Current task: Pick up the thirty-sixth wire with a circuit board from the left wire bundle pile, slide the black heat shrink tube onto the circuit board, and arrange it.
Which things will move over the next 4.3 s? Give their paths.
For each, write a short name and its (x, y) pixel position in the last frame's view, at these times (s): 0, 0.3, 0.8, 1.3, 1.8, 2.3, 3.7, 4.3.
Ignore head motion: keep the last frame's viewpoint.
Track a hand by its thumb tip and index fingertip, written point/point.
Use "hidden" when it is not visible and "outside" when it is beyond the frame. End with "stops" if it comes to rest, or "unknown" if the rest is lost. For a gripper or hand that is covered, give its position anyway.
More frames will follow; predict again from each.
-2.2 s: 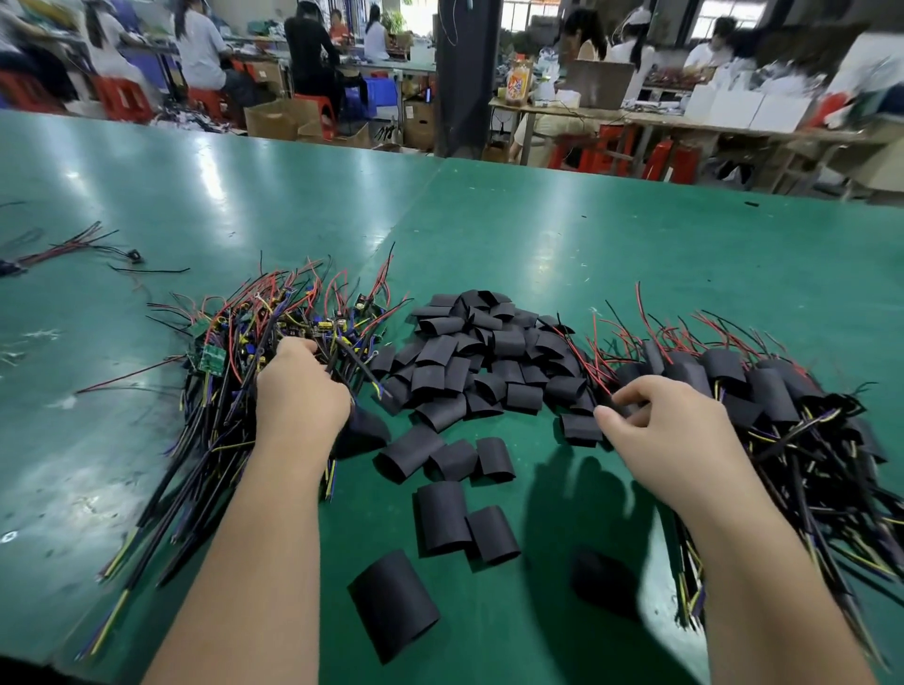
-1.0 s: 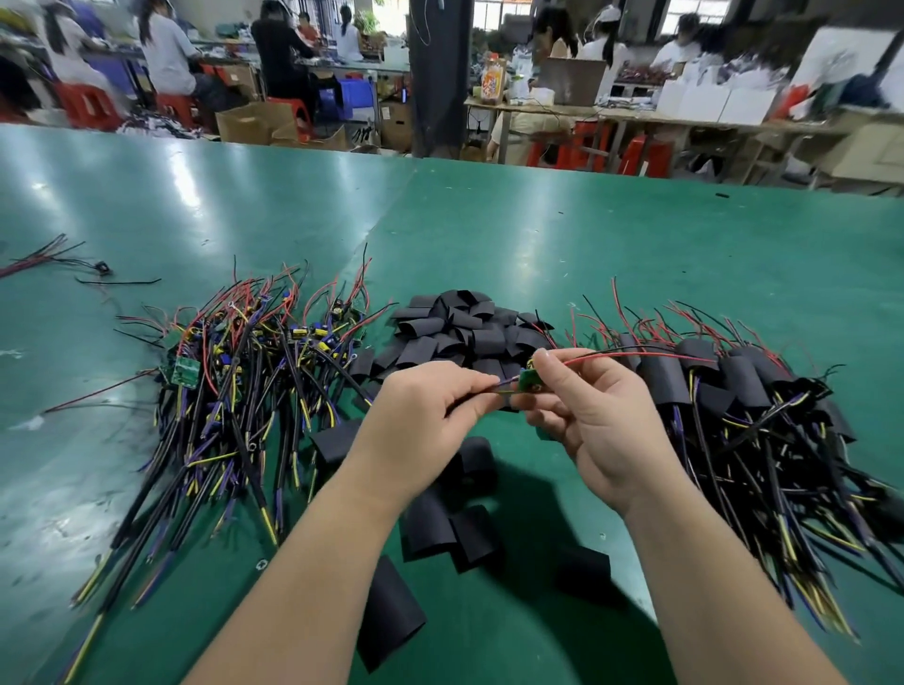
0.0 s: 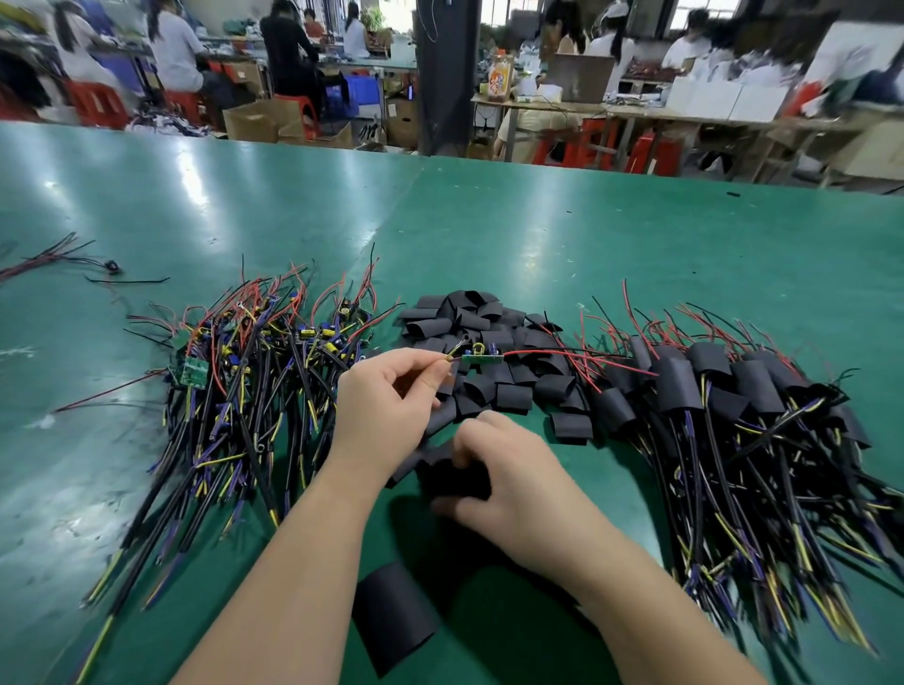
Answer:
wire with circuit board: (476, 357) (455, 330) (457, 330) (448, 321) (458, 331) (489, 360) (496, 349) (504, 373)
black heat shrink tube: (459, 477) (528, 412) (660, 340) (660, 338) (665, 335) (682, 347) (560, 360) (564, 362)
left hand: (439, 363)/(452, 358) (420, 344)/(431, 342) (423, 341)/(433, 338) (415, 336)/(427, 333) (423, 341)/(434, 337) (451, 369)/(461, 354) (465, 372)/(466, 356) (482, 395)/(499, 366)
right hand: (433, 503)/(459, 472) (508, 402)/(570, 409) (704, 331)/(653, 323) (707, 329)/(653, 317) (710, 328)/(659, 316) (675, 340)/(717, 326) (571, 374)/(580, 345) (572, 370)/(575, 346)

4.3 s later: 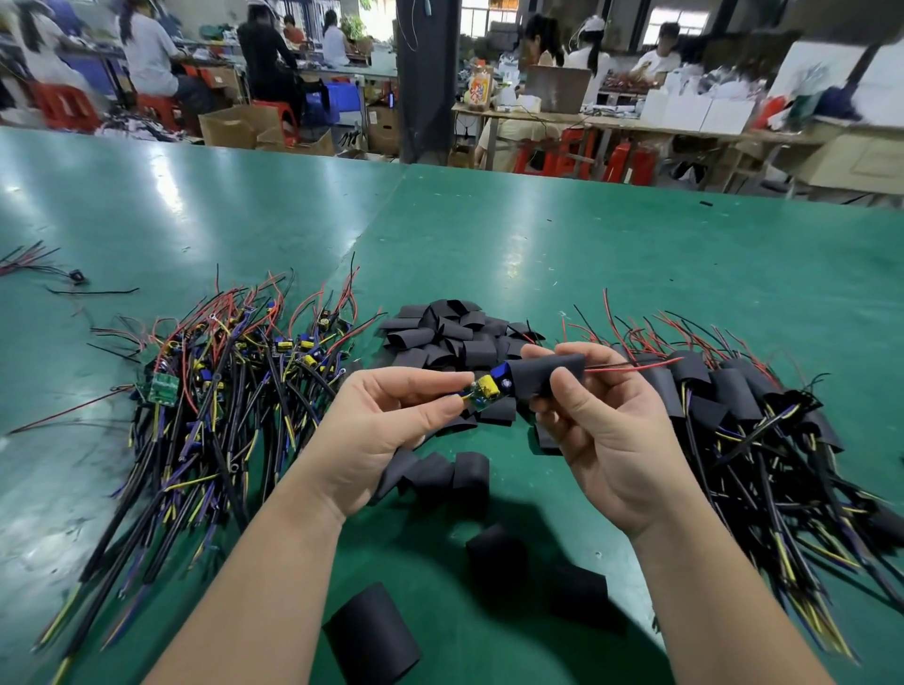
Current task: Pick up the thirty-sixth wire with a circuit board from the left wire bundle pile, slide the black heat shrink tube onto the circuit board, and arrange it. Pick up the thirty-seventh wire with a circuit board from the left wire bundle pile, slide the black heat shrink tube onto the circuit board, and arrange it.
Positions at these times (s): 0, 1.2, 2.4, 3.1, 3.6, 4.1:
wire with circuit board: (486, 387) (493, 402) (502, 398) (595, 345) (647, 380) hidden
black heat shrink tube: (547, 374) (511, 399) (516, 395) (611, 333) (650, 374) hidden
left hand: (464, 410)/(481, 380) (467, 415)/(468, 403) (475, 413)/(447, 377) (426, 350)/(424, 362) (347, 398)/(347, 375) (385, 359)/(350, 306)
right hand: (554, 382)/(557, 358) (509, 406)/(513, 389) (512, 386)/(500, 332) (600, 343)/(600, 344) (629, 370)/(626, 349) (553, 392)/(541, 388)

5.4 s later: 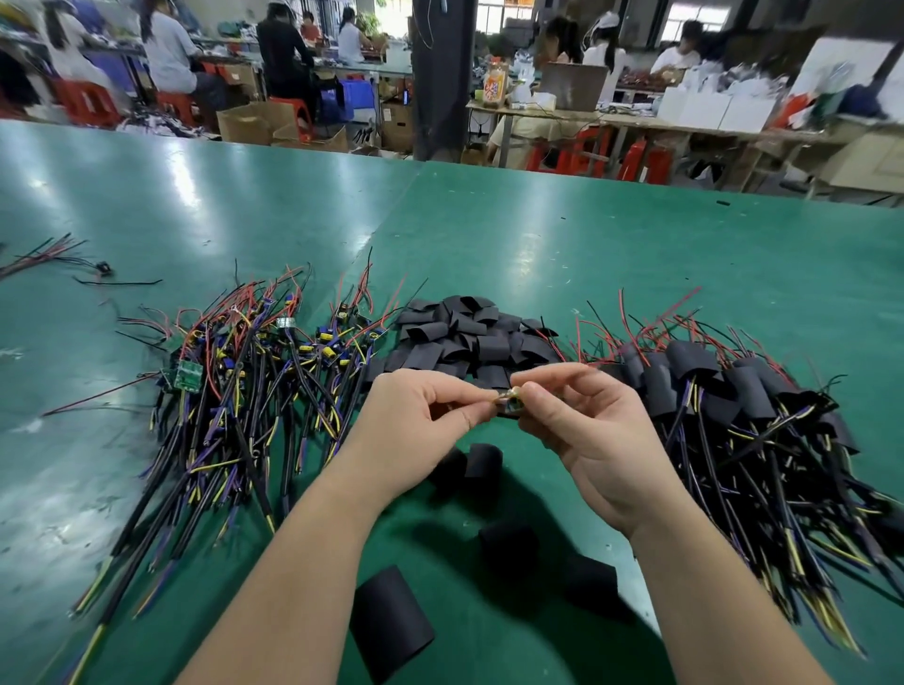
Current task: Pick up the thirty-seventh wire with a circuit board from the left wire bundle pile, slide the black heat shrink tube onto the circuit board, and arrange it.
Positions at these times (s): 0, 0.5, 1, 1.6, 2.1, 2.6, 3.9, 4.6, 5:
wire with circuit board: (510, 403) (508, 420) (456, 382) (451, 369) (449, 369) (436, 341) (495, 374) (497, 385) (497, 386)
black heat shrink tube: (391, 621) (391, 621) (397, 567) (464, 464) (464, 463) (576, 365) (558, 360) (528, 371) (512, 381)
black heat shrink tube: (507, 547) (507, 547) (513, 514) (519, 480) (516, 471) (514, 461) stops
black heat shrink tube: (590, 582) (590, 582) (577, 543) (562, 500) (558, 485) (553, 466) stops
left hand: (492, 407)/(503, 399) (483, 423)/(480, 440) (439, 388)/(439, 400) (433, 376)/(434, 388) (425, 368)/(430, 384) (415, 355)/(397, 374) (465, 381)/(463, 400) (474, 394)/(474, 411) (468, 393)/(466, 411)
right hand: (527, 399)/(518, 382) (496, 450)/(506, 370) (410, 570)/(356, 524) (562, 526)/(545, 478) (452, 480)/(459, 435) (547, 393)/(558, 356) (558, 373)/(551, 351) (518, 391)/(516, 347) (516, 392)/(503, 363)

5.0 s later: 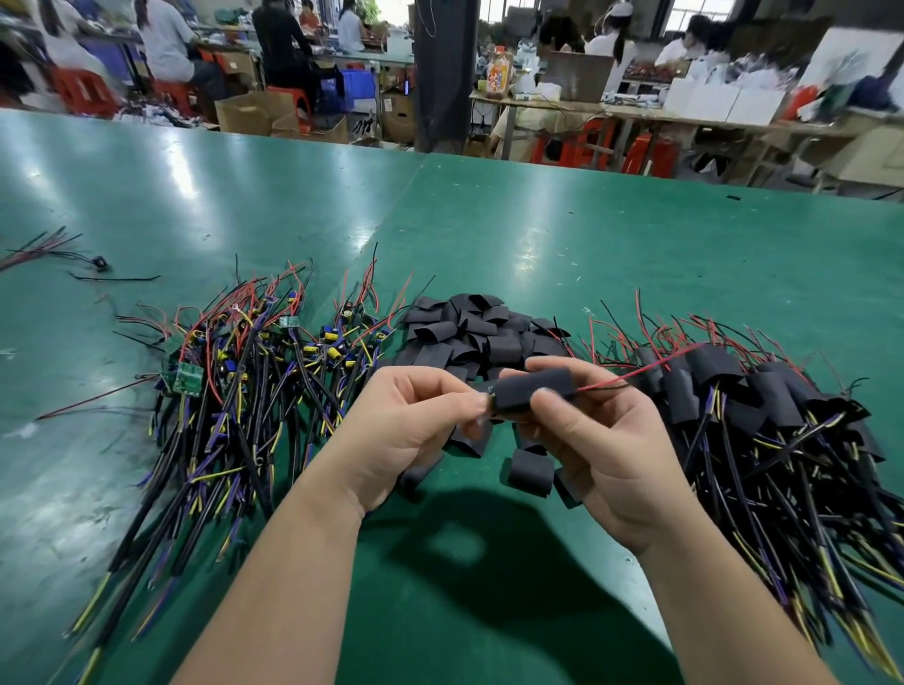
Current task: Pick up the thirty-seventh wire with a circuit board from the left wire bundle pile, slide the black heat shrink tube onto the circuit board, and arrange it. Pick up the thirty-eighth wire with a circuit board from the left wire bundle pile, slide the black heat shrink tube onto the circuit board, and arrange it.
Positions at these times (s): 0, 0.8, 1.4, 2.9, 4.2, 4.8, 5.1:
wire with circuit board: (517, 395) (734, 363) hidden hidden hidden hidden hidden
black heat shrink tube: (534, 391) (737, 359) hidden hidden hidden hidden hidden
wire with circuit board: hidden hidden (386, 300) (480, 340) (474, 337) (478, 342) (483, 346)
black heat shrink tube: hidden hidden hidden hidden (558, 395) (674, 352) (691, 341)
left hand: (485, 402)/(483, 421) (377, 372)/(378, 342) (332, 357)/(333, 342) (466, 358)/(476, 362) (457, 346)/(467, 350) (463, 356)/(472, 354) (467, 365)/(473, 361)
right hand: (539, 403)/(523, 370) (731, 351)/(755, 326) (597, 378)/(585, 374) (447, 344)/(461, 345) (515, 423)/(533, 387) (714, 346)/(659, 334) (728, 337)/(669, 322)

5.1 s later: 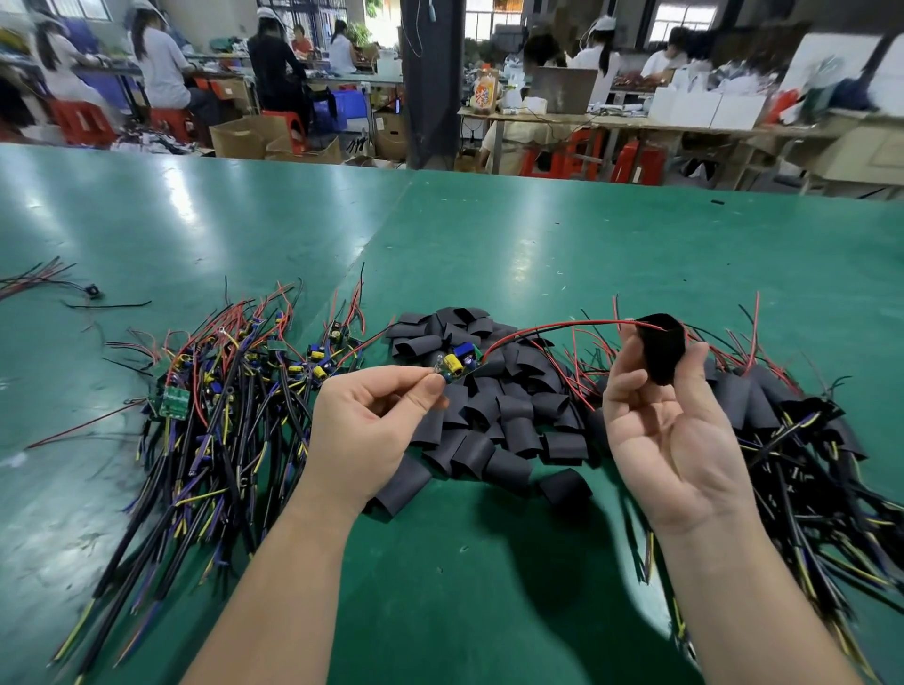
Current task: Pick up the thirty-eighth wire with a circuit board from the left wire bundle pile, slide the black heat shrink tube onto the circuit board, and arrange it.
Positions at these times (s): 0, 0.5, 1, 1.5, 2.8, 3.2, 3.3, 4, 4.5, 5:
wire with circuit board: (456, 360) (477, 388) (476, 388) (468, 381) (469, 376) (490, 396) (498, 400) (499, 413) (509, 424) (538, 376)
black heat shrink tube: (661, 347) (667, 343) (671, 355) (681, 354) (670, 356) (659, 361) (629, 366) (557, 400) (522, 421) (551, 368)
left hand: (442, 379)/(448, 375) (459, 402)/(468, 410) (455, 401)/(466, 410) (447, 395)/(458, 401) (448, 390)/(455, 386) (465, 410)/(471, 409) (470, 413)/(478, 409) (478, 436)/(489, 429) (486, 448)/(488, 453) (455, 386)/(455, 372)
right hand: (695, 342)/(640, 329) (684, 334)/(702, 333) (689, 335)/(687, 339) (703, 337)/(690, 337) (698, 342)/(674, 346) (640, 362)/(675, 347) (614, 376)/(635, 346) (548, 424)/(553, 381) (520, 445)/(514, 403) (552, 387)/(561, 348)

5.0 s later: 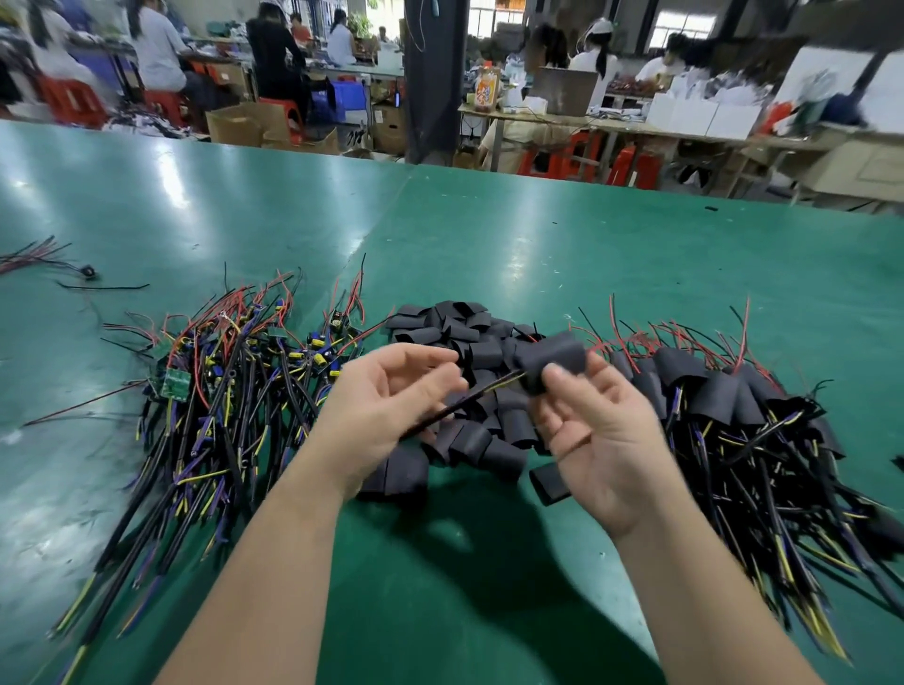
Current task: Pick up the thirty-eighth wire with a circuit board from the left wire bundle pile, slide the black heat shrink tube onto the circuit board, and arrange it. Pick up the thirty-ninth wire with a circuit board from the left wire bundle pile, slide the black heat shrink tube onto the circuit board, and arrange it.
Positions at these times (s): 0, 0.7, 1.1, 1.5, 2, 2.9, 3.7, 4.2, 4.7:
wire with circuit board: (538, 367) (679, 361) stops
black heat shrink tube: (551, 360) (679, 357) stops
wire with circuit board: hidden hidden (347, 307) (397, 345) (400, 329) (497, 382) (442, 361) (445, 367) (451, 368)
black heat shrink tube: hidden hidden hidden hidden hidden hidden hidden (524, 363) (597, 375)
left hand: (458, 373)/(457, 362) (348, 386)/(353, 378) (307, 359)/(299, 338) (319, 375)/(328, 378) (357, 358)/(355, 361) (453, 377)/(466, 343) (413, 366)/(427, 386) (415, 367)/(432, 389) (426, 367)/(443, 392)
right hand: (552, 378)/(560, 341) (654, 352)/(647, 329) (541, 398)/(529, 389) (496, 419)/(482, 415) (500, 422)/(483, 421) (510, 379)/(507, 364) (431, 396)/(467, 396) (515, 377)/(534, 380) (564, 367)/(612, 373)

